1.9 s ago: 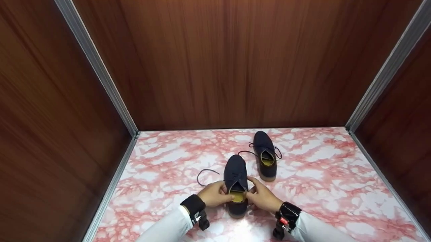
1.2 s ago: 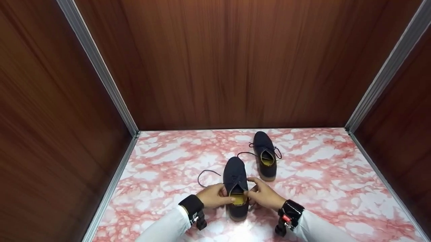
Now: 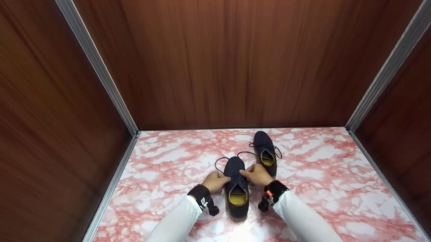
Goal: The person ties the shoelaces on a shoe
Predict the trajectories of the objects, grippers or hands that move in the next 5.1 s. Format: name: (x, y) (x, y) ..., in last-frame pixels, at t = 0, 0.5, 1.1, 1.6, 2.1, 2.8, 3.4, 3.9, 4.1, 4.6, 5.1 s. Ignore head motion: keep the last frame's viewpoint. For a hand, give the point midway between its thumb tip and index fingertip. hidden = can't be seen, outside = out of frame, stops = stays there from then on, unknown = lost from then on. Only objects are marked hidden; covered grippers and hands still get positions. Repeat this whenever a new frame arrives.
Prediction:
left hand: (231, 178) (229, 181) (227, 181) (229, 177) (229, 173) (227, 161) (232, 159) (230, 155) (230, 152) (235, 148) (240, 151)
right hand: (247, 173) (249, 173) (251, 171) (251, 173) (252, 167) (249, 153) (248, 149) (253, 159) (254, 157) (257, 146) (261, 146)

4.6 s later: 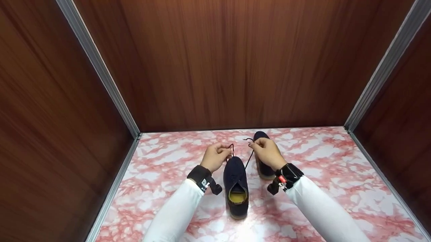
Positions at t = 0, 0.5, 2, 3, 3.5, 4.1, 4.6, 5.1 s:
dark shoelace: (237, 175) (237, 175) (240, 174) (243, 171) (243, 171) (244, 170) (244, 170) (246, 167)
left hand: (235, 147) (239, 150) (238, 168) (243, 168) (244, 166) (244, 166) (243, 166) (242, 164)
right hand: (256, 145) (259, 145) (261, 146) (247, 140) (255, 148) (250, 164) (252, 169) (257, 170)

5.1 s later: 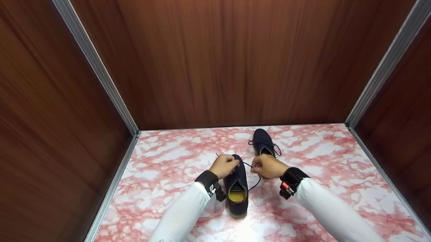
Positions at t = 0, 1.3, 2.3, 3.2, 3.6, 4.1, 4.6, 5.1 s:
dark shoelace: (246, 165) (244, 160) (241, 158) (233, 170) (231, 174) stops
left hand: (241, 162) (238, 158) (236, 157) (231, 162) (228, 169) (229, 173) stops
right hand: (257, 169) (263, 164) (253, 163) (243, 170) (240, 174) (242, 173) (252, 163) (248, 163)

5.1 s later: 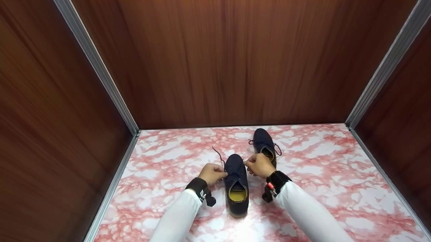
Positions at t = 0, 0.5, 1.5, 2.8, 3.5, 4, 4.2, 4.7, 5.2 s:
left hand: (230, 172) (229, 173) (229, 173) (231, 165) (234, 155) (226, 152) (225, 151) (219, 152) (217, 154)
right hand: (249, 163) (245, 159) (243, 162) (252, 147) (257, 143) (257, 147) (255, 151) (257, 145) (268, 144)

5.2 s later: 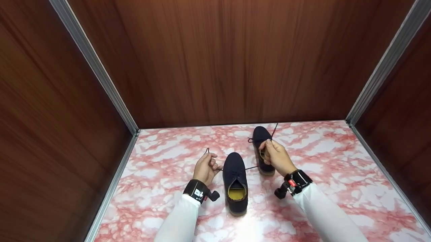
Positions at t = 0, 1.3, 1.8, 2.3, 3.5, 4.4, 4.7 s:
left hand: (216, 152) (214, 163) (216, 168) (217, 171) (224, 175) (222, 174) (223, 167)
right hand: (267, 142) (278, 150) (277, 153) (276, 154) (267, 153) stops

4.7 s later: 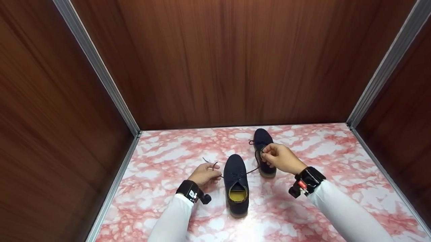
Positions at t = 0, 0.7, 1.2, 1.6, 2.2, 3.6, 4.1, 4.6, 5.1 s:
dark shoelace: (237, 177) (237, 177) (237, 177) (238, 175) (237, 175) (229, 172) (229, 173) (228, 172) (224, 172)
right hand: (266, 153) (263, 148) (258, 145) (246, 141) (243, 145) (234, 177) (235, 181) (236, 177) (237, 176)

